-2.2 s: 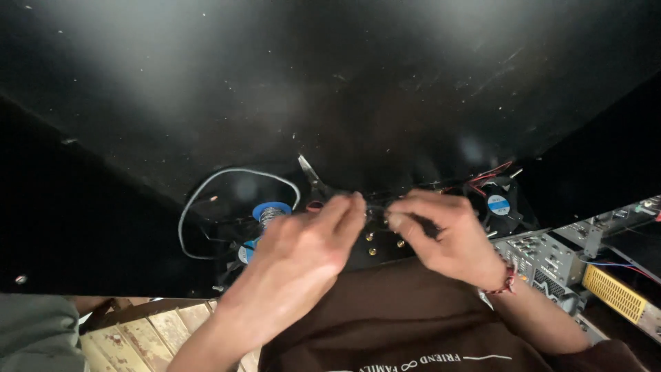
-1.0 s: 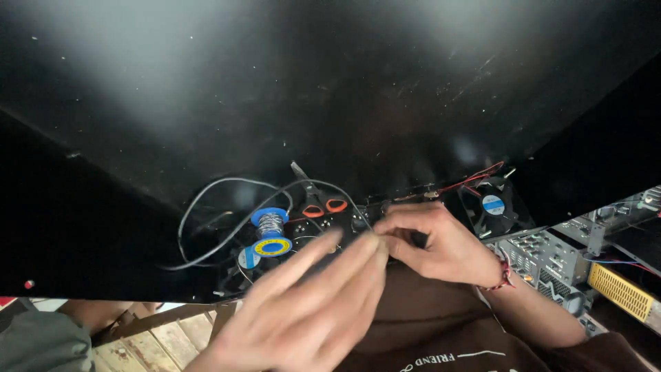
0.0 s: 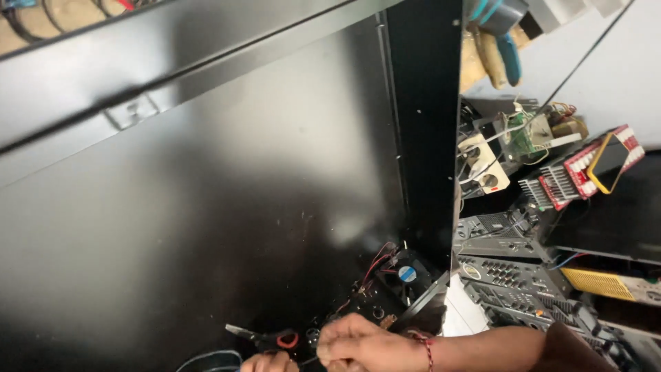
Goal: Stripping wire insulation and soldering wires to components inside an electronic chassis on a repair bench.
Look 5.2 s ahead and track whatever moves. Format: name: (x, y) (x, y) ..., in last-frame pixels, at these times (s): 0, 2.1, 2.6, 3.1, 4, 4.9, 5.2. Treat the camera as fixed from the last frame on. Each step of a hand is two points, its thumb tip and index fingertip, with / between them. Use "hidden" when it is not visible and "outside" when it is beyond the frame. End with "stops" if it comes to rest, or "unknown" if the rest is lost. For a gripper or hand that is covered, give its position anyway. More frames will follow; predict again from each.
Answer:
thin black wire: (307, 361) (285, 340) stops
strand of solder wire: hidden outside outside outside (381, 362) (346, 363) (346, 362)
orange-handled soldering iron: hidden hidden hidden (411, 321) (406, 333) (445, 315) (440, 316)
left hand: (262, 367)/outside outside outside outside outside/(366, 369) outside outside

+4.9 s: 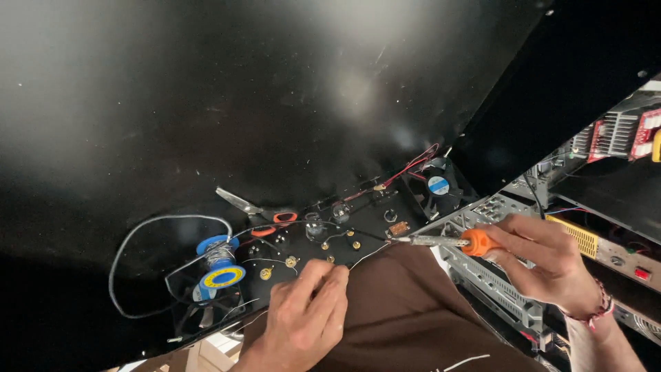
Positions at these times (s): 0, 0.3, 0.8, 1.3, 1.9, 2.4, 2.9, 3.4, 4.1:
left hand: (333, 274)/(343, 275) (329, 271)/(341, 274) (336, 274)/(346, 273) (334, 274)/(345, 273) (333, 269)/(344, 272) (335, 269)/(348, 273) (341, 267)/(353, 269) stops

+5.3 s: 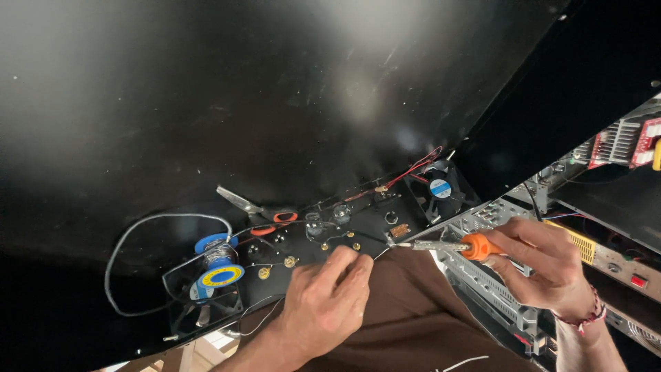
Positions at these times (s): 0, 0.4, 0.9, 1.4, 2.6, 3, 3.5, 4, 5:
strand of solder wire: (375, 258) (379, 255) (380, 253) (381, 254) (384, 252) (381, 255) (385, 252) (383, 254) (304, 299)
left hand: (351, 266)/(364, 266) (356, 265)/(367, 263) (356, 263)/(369, 262) (359, 261)/(371, 261) (363, 259)/(376, 263) (358, 268)/(377, 260) (367, 262)/(380, 256) (364, 262)/(379, 257) (379, 249)/(385, 230)

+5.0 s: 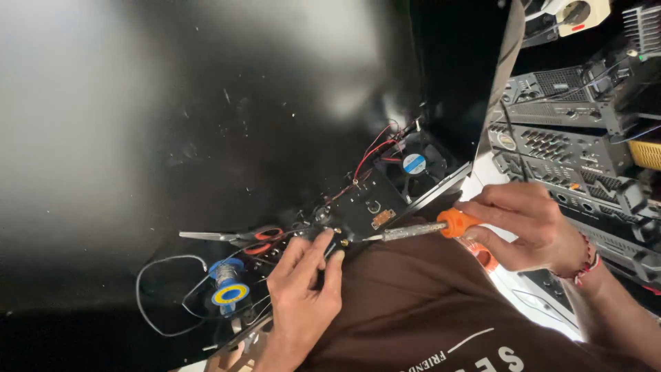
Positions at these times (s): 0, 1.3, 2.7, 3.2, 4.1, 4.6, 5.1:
thin black wire: (263, 244) (248, 249) (249, 249) (249, 248) (262, 240) stops
strand of solder wire: (260, 313) (259, 286) (258, 288) (258, 288) (296, 262) (330, 292) (328, 292)
orange-handled soldering iron: (452, 223) (430, 221) (431, 219) (428, 219) (438, 230) (433, 247) (428, 254)
left hand: (336, 251)/(332, 234) (334, 234)/(339, 241) (333, 236)/(331, 255) (334, 237)/(331, 257) (275, 273)/(292, 253) (307, 300)/(316, 288) (309, 298)/(314, 291)
right hand: (470, 228)/(464, 208) (444, 229)/(445, 214) (442, 226)/(446, 209) (438, 229)/(445, 210) (443, 236)/(450, 219) (443, 249)/(445, 229) (435, 262)/(441, 239)

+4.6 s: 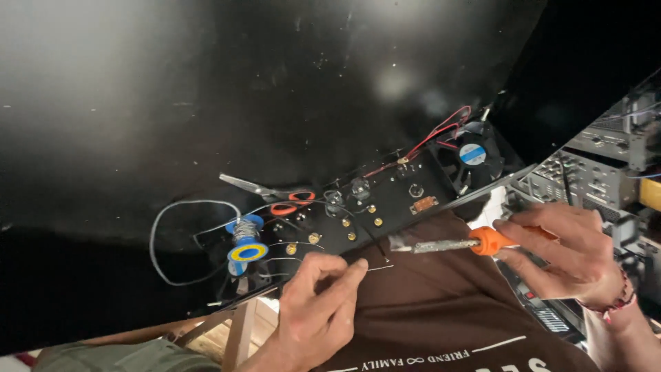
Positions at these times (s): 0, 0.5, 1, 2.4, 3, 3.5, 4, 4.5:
strand of solder wire: (373, 269) (370, 268) (372, 265) (381, 260) (379, 258) (378, 256) stops
left hand: (343, 273)/(360, 262) (346, 272)/(357, 265) (346, 269)/(361, 263) (359, 262)/(374, 255) (366, 259)/(367, 244) (365, 256)/(368, 243) (365, 253)/(370, 242) (369, 251)/(373, 241)
right hand: (496, 246)/(502, 227) (488, 258)/(497, 236) (487, 258)/(494, 233) (489, 257)/(499, 235) (490, 253)/(501, 233) (495, 255)/(501, 234) (493, 250)/(498, 232) (487, 253)/(496, 230)

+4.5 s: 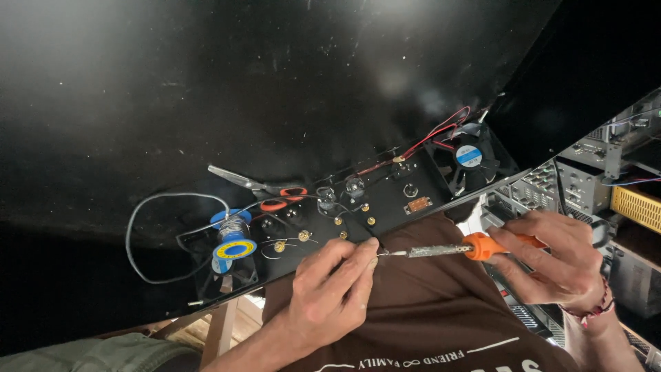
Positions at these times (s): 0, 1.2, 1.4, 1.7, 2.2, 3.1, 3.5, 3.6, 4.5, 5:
strand of solder wire: (380, 254) (370, 256) (374, 258) (376, 257) (378, 257) (366, 269) (359, 249) (357, 252) (329, 268) (336, 267)
orange-handled soldering iron: (476, 247) (475, 248) (476, 247) (476, 248) (476, 247) (482, 242) (491, 232) (490, 232) (471, 239) (478, 240)
left hand: (367, 252)/(372, 242) (358, 257)/(361, 249) (360, 258)/(366, 248) (364, 258)/(367, 248) (369, 258)/(371, 247) (325, 264)/(346, 274) (332, 267)/(353, 240) (331, 267)/(349, 241) (319, 262)/(318, 267) (327, 265)/(325, 264)
right hand: (483, 256)/(493, 233) (484, 252)/(492, 235) (482, 253)/(491, 236) (478, 253)/(491, 236) (487, 253)/(493, 235) (493, 250)/(499, 229) (508, 234)/(510, 219) (505, 234)/(509, 219) (488, 243)/(488, 228) (491, 243)/(490, 226)

